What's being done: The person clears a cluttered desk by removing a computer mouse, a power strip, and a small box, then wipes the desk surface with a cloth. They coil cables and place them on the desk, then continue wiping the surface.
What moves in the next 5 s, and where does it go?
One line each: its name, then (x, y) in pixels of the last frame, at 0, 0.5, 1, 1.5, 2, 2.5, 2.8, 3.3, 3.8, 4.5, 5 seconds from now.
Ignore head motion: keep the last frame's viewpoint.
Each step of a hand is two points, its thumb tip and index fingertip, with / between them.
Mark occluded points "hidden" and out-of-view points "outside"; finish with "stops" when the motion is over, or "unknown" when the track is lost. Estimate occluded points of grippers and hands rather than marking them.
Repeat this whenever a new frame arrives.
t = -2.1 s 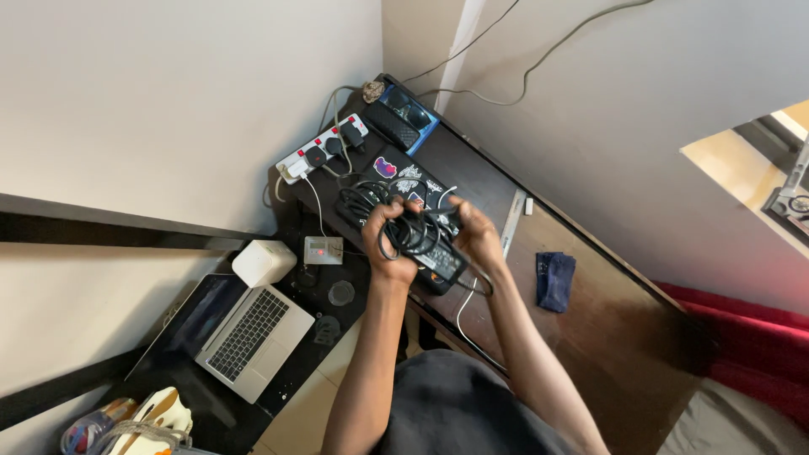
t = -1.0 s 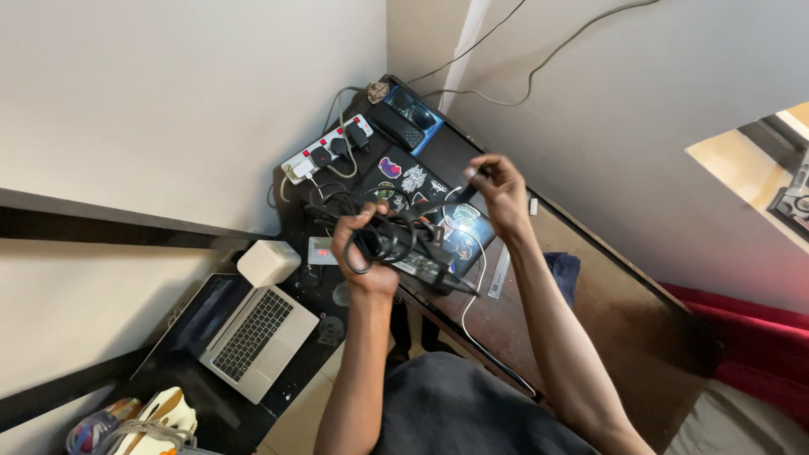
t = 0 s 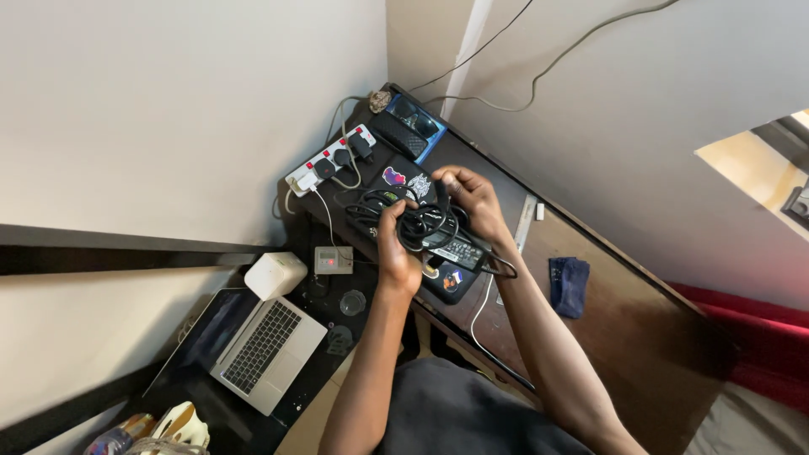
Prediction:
black laptop charger with coiled cord: (425, 227) (452, 208) (439, 187) (431, 200) (437, 207) (450, 220) (443, 220) (441, 222) (446, 228) (452, 191) (449, 197)
left hand: (401, 203)/(410, 211) (435, 196)/(436, 193) (430, 177)/(428, 177) (449, 186)/(436, 185) (453, 194)/(446, 193) (440, 194)/(443, 200) (437, 193)/(437, 200) (423, 189)/(429, 187) (419, 190)/(440, 186) (467, 181)/(453, 167) (463, 191)/(453, 182)
right hand: (449, 177)/(437, 173) (474, 173)/(457, 166) (454, 213)/(453, 216) (458, 233)/(454, 245) (486, 203)/(477, 204) (482, 185)/(476, 161) (481, 167)/(477, 177) (469, 189)/(469, 187) (457, 205)/(457, 199) (473, 216)/(466, 217) (473, 212)/(465, 217)

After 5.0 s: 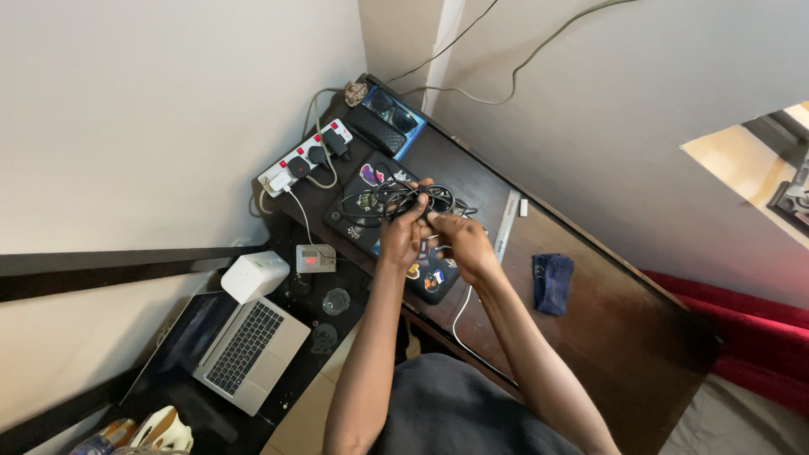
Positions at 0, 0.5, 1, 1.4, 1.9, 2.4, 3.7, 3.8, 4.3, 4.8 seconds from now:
black laptop charger with coiled cord: (412, 201) (398, 205) (390, 215) (365, 177) (371, 194) (372, 201) (372, 188) stops
white USB cable: (458, 316) (458, 316) (458, 316) (458, 316) (458, 316) (458, 316) (494, 299) (501, 306) (560, 380) outside
left hand: (423, 195)/(413, 187) (420, 201)/(414, 188) (363, 205)/(358, 199) (303, 191)/(311, 190) (327, 220)/(330, 219) (335, 221)/(320, 229) (494, 314)/(487, 307) (500, 315)/(497, 312) (538, 391)/(537, 382) outside
right hand: (433, 217)/(426, 222) (431, 189)/(423, 202) (419, 254)/(428, 210) (400, 190)/(389, 155) (387, 168)/(373, 155) (383, 169)/(368, 156) (503, 288)/(504, 276) (501, 290)/(502, 276) (572, 364)/(562, 346) outside

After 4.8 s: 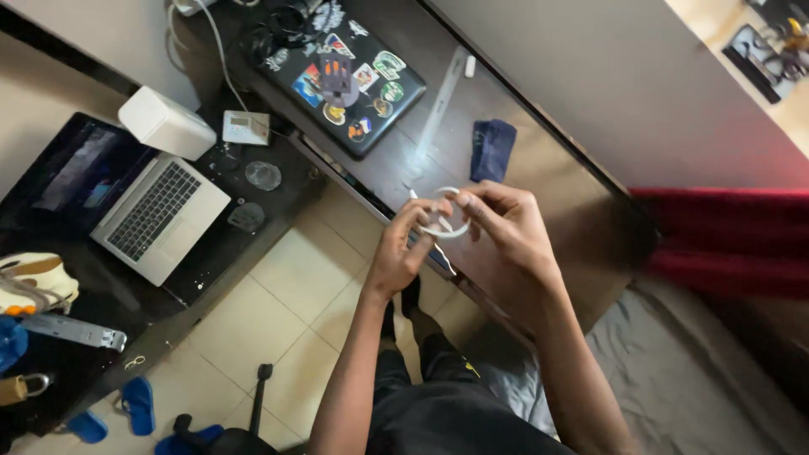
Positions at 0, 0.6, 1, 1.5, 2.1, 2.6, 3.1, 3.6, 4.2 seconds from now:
white USB cable: (442, 227) (398, 287) (442, 329) (388, 274) (309, 248) (359, 225) (357, 197) (366, 247) (375, 258)
left hand: (442, 232)/(429, 242) (402, 268)/(400, 273) (482, 392)/(450, 319) (378, 303)/(382, 295) (312, 241)/(342, 270) (401, 269)/(370, 217) (380, 226)/(373, 224) (365, 260)/(365, 247) (362, 256)/(371, 255)
right hand: (460, 199)/(454, 203) (457, 357)/(451, 353) (465, 320)/(462, 306) (403, 272)/(431, 253) (363, 239)/(347, 224) (366, 206)/(353, 220) (357, 210)/(339, 198) (359, 268)/(346, 242) (380, 268)/(376, 251)

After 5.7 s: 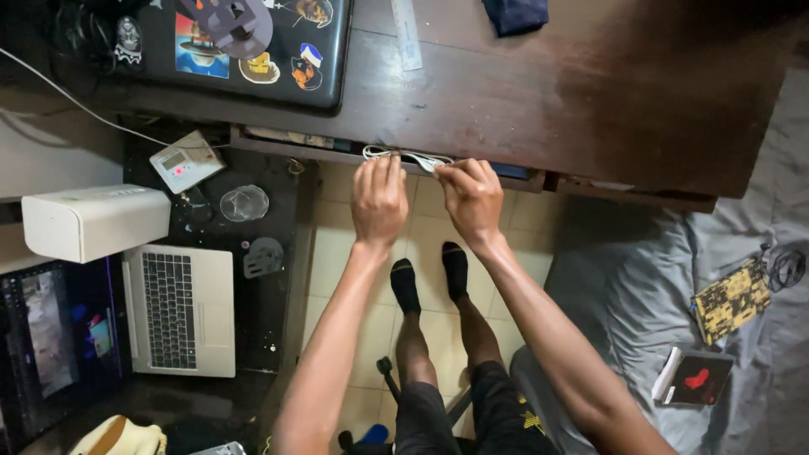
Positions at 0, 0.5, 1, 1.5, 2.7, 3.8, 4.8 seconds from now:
dark wooden desk drawer: (394, 162) (394, 162) (393, 175) (409, 151) hidden hidden hidden
dark blue cloth: (516, 13) (516, 13) (516, 13) (516, 13) (562, 16) (611, 74) outside
left hand: (403, 168)/(398, 156) (405, 190)/(400, 168) (404, 169)/(365, 183) (405, 149)/(365, 160) (539, 32)/(538, 7) (594, 75)/(580, 39) (705, 128)/(678, 95)
right hand: (436, 174)/(436, 174) (443, 182)/(438, 174) (450, 189)/(432, 201) (454, 150)/(437, 169) (555, 47)/outside (605, 98)/(620, 55) (800, 128)/outside

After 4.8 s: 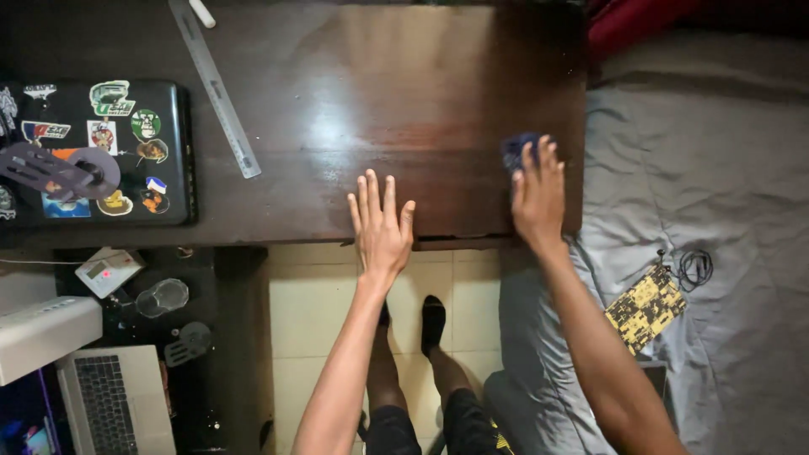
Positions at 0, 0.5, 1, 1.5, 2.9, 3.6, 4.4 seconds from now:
dark blue cloth: (526, 153) (531, 187) (586, 54) (490, 18) outside (315, 88) (304, 122)
left hand: (414, 204)/(391, 178) (442, 193)/(409, 167) (446, 174)/(423, 150) (453, 98)/(440, 74) (331, 93)/(315, 83) (337, 149)/(308, 142) (324, 175)/(289, 169)
right hand: (518, 177)/(525, 146) (529, 215)/(532, 186) (574, 75)/(592, 44) (488, 47)/(490, 6) (314, 18)/outside (338, 109)/(302, 92) (324, 140)/(290, 127)

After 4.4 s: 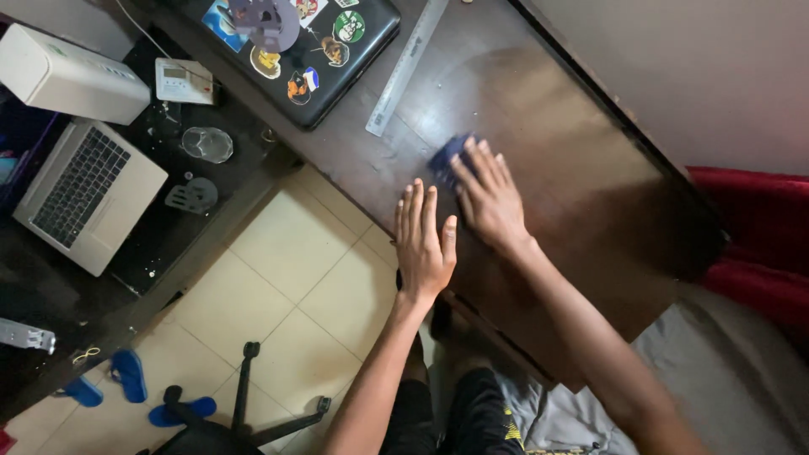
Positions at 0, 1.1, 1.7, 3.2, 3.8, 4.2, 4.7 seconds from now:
dark blue cloth: (455, 161) (573, 182) (562, 279) hidden (517, 103) (487, 157) (535, 93)
left hand: (456, 217)/(433, 188) (516, 286)/(486, 255) (551, 344)/(542, 319) (450, 187)/(430, 153) (504, 157)/(483, 123) (530, 209)/(506, 170) (561, 132)/(547, 93)
right hand: (460, 187)/(452, 158) (549, 201)/(576, 178) (560, 304)/(562, 280) (419, 223)/(411, 199) (499, 130)/(513, 97) (490, 201)/(499, 167) (625, 201)/(623, 184)

